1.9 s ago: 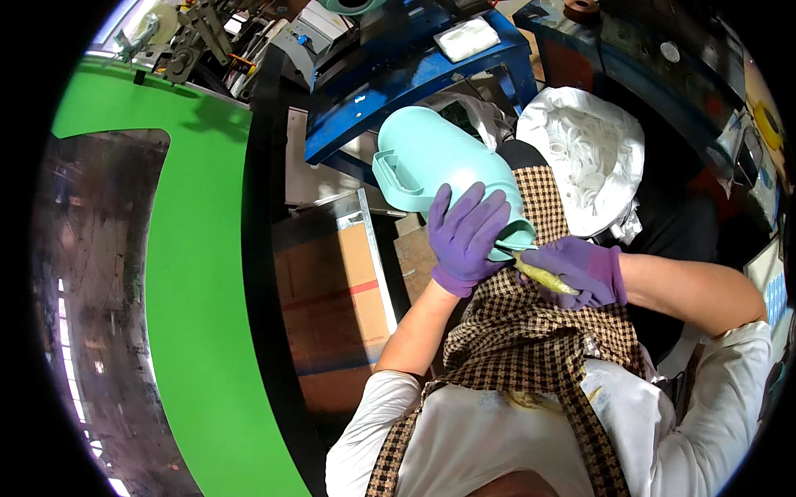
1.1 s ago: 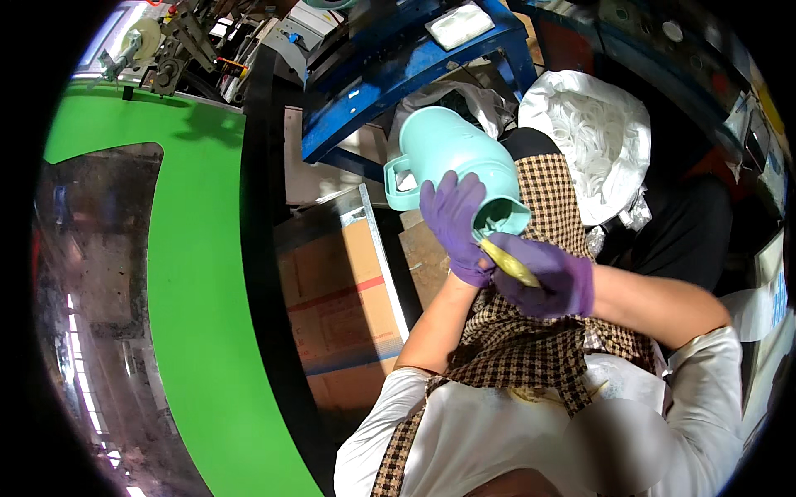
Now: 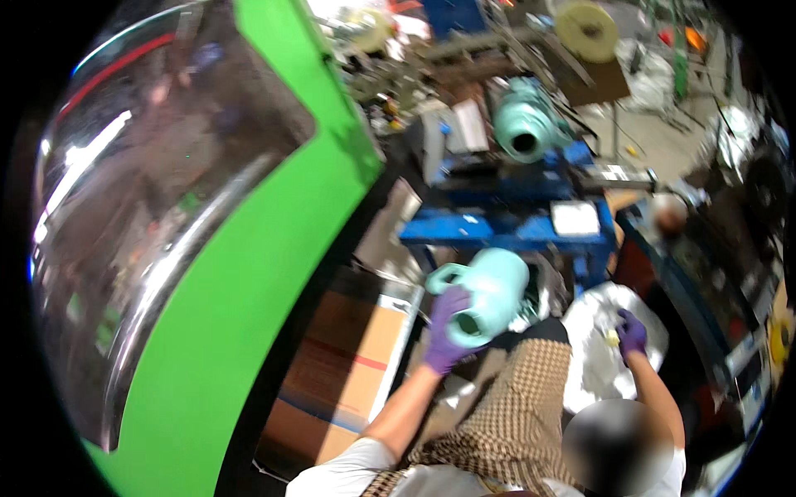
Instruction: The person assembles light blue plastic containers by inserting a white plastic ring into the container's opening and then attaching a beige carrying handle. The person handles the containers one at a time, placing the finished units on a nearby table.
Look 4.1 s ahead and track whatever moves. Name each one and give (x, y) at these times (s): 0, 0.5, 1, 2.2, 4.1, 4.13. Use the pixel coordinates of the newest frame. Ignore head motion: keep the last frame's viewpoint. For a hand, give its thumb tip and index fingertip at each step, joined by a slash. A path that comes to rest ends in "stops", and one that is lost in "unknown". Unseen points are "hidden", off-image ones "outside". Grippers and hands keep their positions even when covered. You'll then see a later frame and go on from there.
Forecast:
light blue plastic container: (488, 293) (521, 302) (581, 336) (566, 330) (524, 167) (529, 161)
light blue plastic container: (527, 122) (527, 122) (527, 122) (527, 122) (556, 404) (556, 400)
white plastic ring: hidden (626, 306) (555, 349) hidden hidden hidden
left hand: (492, 334)/(469, 297) (510, 322)/(495, 277) (552, 345)/(559, 303) (554, 373)/(566, 339) (463, 238)/(468, 194) (467, 233)/(473, 190)
right hand: (618, 326)/(620, 313) (616, 317)/(620, 318) (555, 377)/(551, 362) (562, 402)/(558, 376) (622, 398)/(640, 373) (624, 394)/(643, 367)

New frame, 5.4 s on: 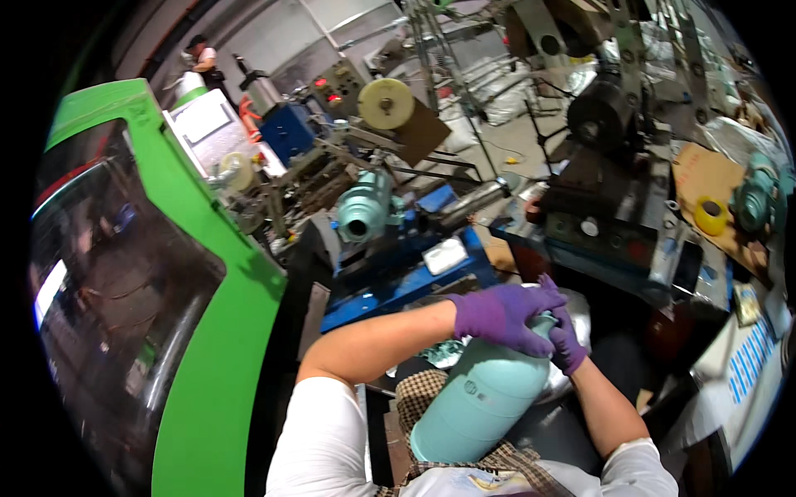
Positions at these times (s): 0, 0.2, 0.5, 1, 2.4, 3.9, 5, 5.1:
light blue plastic container: (485, 391) (472, 372) (467, 223) (591, 117) (592, 123) hidden hidden hidden
light blue plastic container: (341, 457) (341, 457) (341, 457) (341, 457) (341, 457) (330, 453) (384, 396) (392, 393)
left hand: (544, 350)/(565, 299) (498, 312)/(508, 277) (384, 232)/(385, 223) (595, 156)/(583, 133) (615, 168)/(600, 132) (318, 479)/(316, 475) (431, 409)/(414, 390) (439, 411)/(425, 393)
right hand: (545, 331)/(548, 276) (551, 326)/(551, 277) (613, 286)/(614, 286) (545, 306)/(545, 296) (574, 249)/(566, 240) (561, 323)/(558, 317) (444, 442)/(420, 418) (450, 444)/(432, 425)

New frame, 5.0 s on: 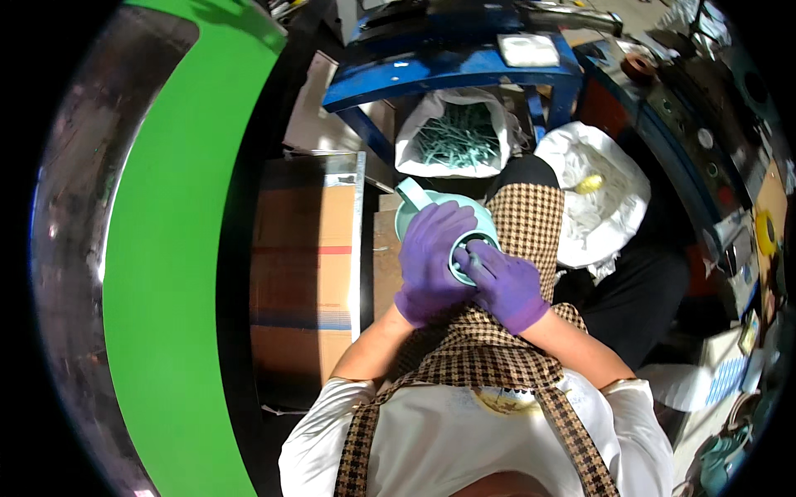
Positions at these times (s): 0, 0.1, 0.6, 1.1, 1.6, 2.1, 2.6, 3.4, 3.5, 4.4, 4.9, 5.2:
light blue plastic container: (445, 230) (451, 223) (450, 199) (456, 185) (478, 182) (490, 161) (441, 130) (485, 192) (487, 193) (502, 189) (498, 170) (501, 172)
yellow-handled knife: (588, 184) (588, 184) (588, 184) (577, 183) (569, 187) (554, 195) hidden hidden hidden (601, 200) stops
left hand: (487, 251)/(475, 220) (494, 257)/(488, 227) (478, 228)/(457, 186) (501, 220)/(493, 177) (545, 224)/(554, 185) (536, 200)/(550, 173) (433, 158)/(378, 117) (491, 242)/(483, 197) (495, 236)/(482, 190) (505, 226)/(489, 180) (512, 219)/(512, 186) (523, 222)/(524, 187)
right hand: (477, 293)/(460, 256) (480, 296)/(469, 266) (547, 239)/(534, 224) (589, 193)/(580, 178) (581, 218)/(585, 207) (557, 204)/(559, 189) (582, 185)/(589, 181) (583, 187)/(585, 183) (590, 179)/(591, 174) (554, 179)/(545, 156) (488, 229)/(485, 224) (488, 228)/(482, 221)

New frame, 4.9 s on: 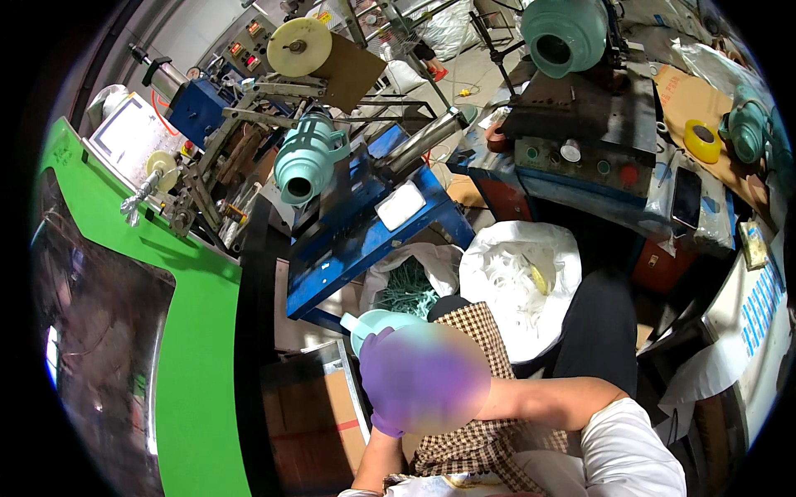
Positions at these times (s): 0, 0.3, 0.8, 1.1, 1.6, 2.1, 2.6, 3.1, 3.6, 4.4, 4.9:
light blue plastic container: (308, 157) (308, 157) (308, 157) (308, 157) (308, 157) (308, 157) (308, 157) (308, 157) (322, 217) (450, 358) (458, 354)
light blue plastic container: (386, 338) (392, 336) (407, 334) (411, 338) (419, 332) (422, 331) (428, 325) (332, 344) (263, 324) (305, 153) (265, 191)
left hand: (425, 363)/(404, 342) (431, 362)/(410, 340) (435, 347)/(409, 316) (444, 353)/(412, 318) (448, 352)/(418, 317) (452, 346)/(430, 314) (430, 445)/(310, 438) (315, 428)/(319, 401) (278, 397)/(260, 377) (307, 196)/(327, 168) (498, 293)/(522, 182)
right hand: (408, 379)/(408, 375) (410, 377)/(406, 373) (423, 371)/(421, 364) (431, 377)/(430, 369) (432, 379)/(434, 373) (443, 376)/(445, 369) (535, 211)/(519, 201) (363, 222)/(369, 194) (376, 255)/(343, 217) (531, 313)/(510, 298) (540, 300)/(518, 258)

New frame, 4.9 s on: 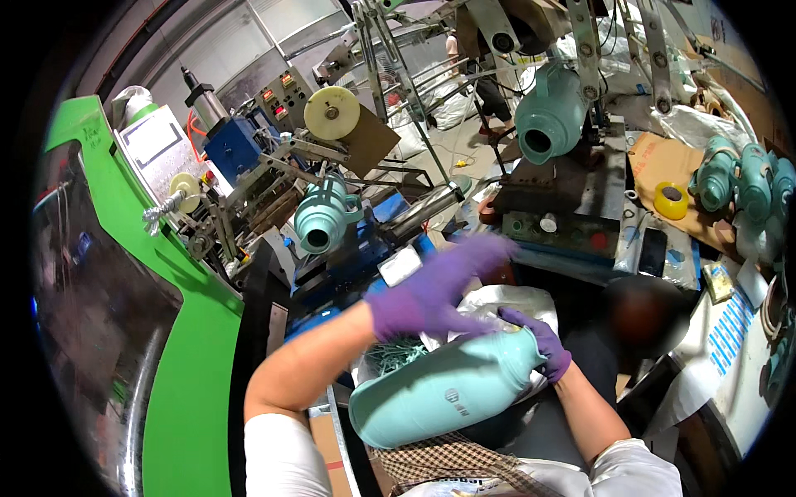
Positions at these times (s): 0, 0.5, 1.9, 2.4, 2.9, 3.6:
light blue plastic container: (448, 389) (385, 381) (557, 109) (552, 119) stops
light blue plastic container: (551, 113) (551, 113) (555, 419) (535, 422) (504, 377) (490, 391)
left hand: (483, 330)/(504, 248) (357, 397)/(384, 334) (564, 144)/(557, 122) (582, 419)/(641, 360) (511, 313)/(500, 305) (471, 296)/(484, 294)
right hand: (518, 344)/(500, 312) (503, 270)/(508, 230) (634, 434)/(628, 400) (593, 402)/(584, 356) unknown

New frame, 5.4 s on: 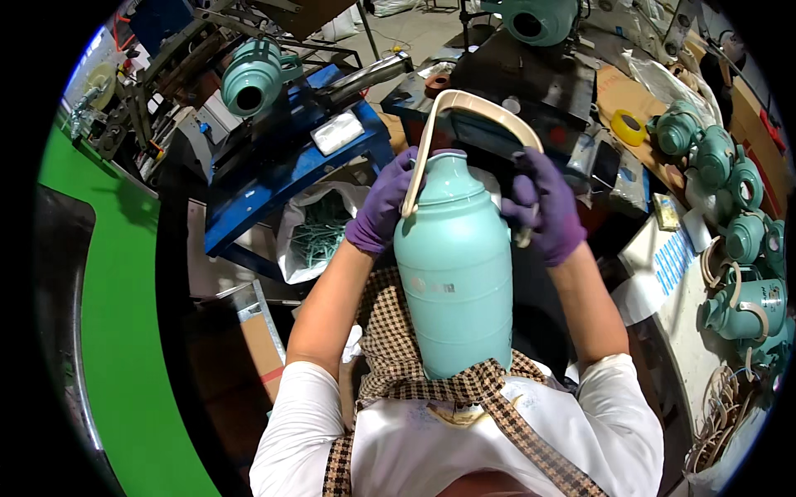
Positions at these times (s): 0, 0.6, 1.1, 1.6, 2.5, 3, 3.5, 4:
light blue plastic container: (454, 267) (452, 271) (472, 273) (570, 238) hidden hidden hidden hidden
light blue plastic container: hidden hidden hidden hidden (297, 437) (311, 442) (250, 378) (251, 330)
beige carrying handle: (479, 107) (447, 103) (488, 115) (538, 258) hidden hidden hidden hidden
left hand: (428, 175)/(436, 174) (410, 160)/(437, 155) (461, 214)/(471, 178) (465, 327)/(491, 296) (324, 365)/(324, 360) (344, 473)/(343, 469) (262, 376)/(223, 372) (321, 324)/(291, 298)
right hand: (532, 157)/(515, 160) (495, 165)/(488, 163) (524, 167)/(484, 163) (667, 221)/(651, 207) (650, 151)/(651, 132) (538, 207)/(534, 187) (480, 249)/(472, 242) (368, 347)/(344, 323)

